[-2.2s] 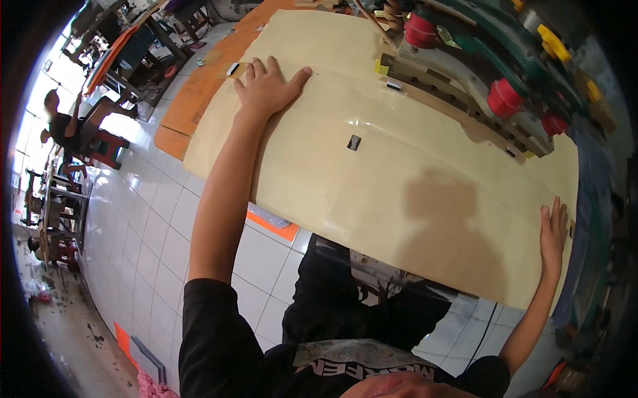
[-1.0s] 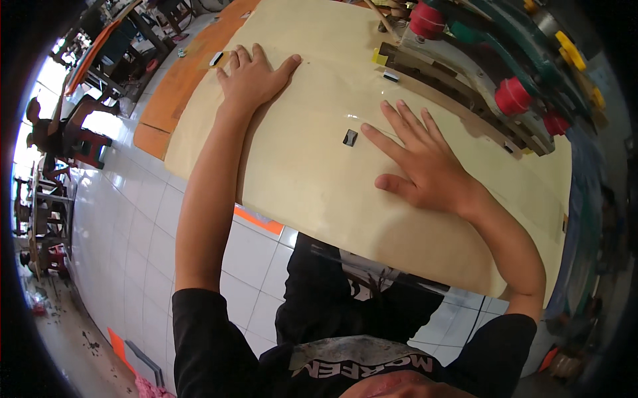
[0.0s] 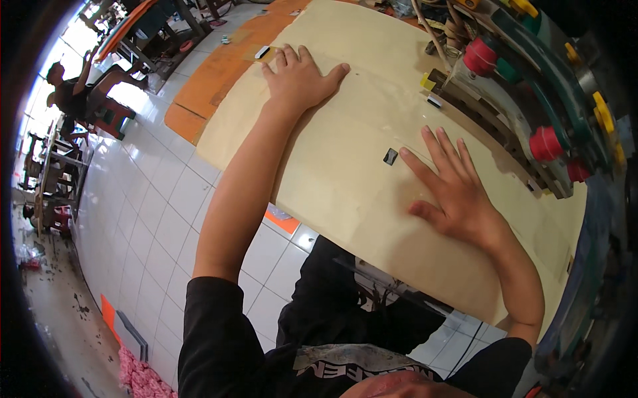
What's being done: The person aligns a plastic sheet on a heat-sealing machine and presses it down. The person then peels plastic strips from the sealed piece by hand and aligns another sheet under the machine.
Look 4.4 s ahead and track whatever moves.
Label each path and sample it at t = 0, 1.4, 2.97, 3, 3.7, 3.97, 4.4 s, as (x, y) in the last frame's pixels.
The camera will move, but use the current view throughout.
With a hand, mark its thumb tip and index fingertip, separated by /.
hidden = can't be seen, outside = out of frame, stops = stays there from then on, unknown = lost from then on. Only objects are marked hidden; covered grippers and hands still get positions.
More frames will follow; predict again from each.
clear plastic sheet: (454, 174) (471, 192) (460, 168) (460, 168) (460, 170) (456, 174) (453, 177)
left hand: (345, 68)/(297, 48) (310, 65)/(282, 45) (341, 69)/(299, 46) (341, 69)/(299, 46) (338, 69)/(292, 47) (339, 68)/(296, 45) (333, 66)/(293, 46)

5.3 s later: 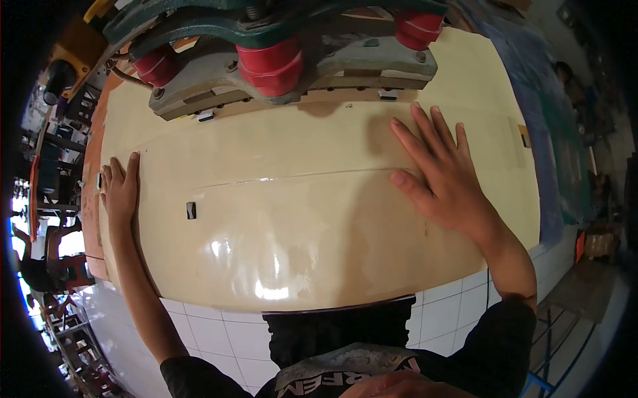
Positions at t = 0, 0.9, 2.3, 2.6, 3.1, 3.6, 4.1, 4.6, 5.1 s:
clear plastic sheet: (284, 167) (276, 166) (280, 170) (316, 157) (300, 165) (298, 164) (285, 166) hidden hidden
right hand: (396, 178)/(399, 125) (398, 173)/(402, 122) (403, 167)/(410, 119) (440, 132)/(462, 103) (455, 119)/(481, 102) (462, 116)/(494, 106) (465, 116)/(493, 106) unknown

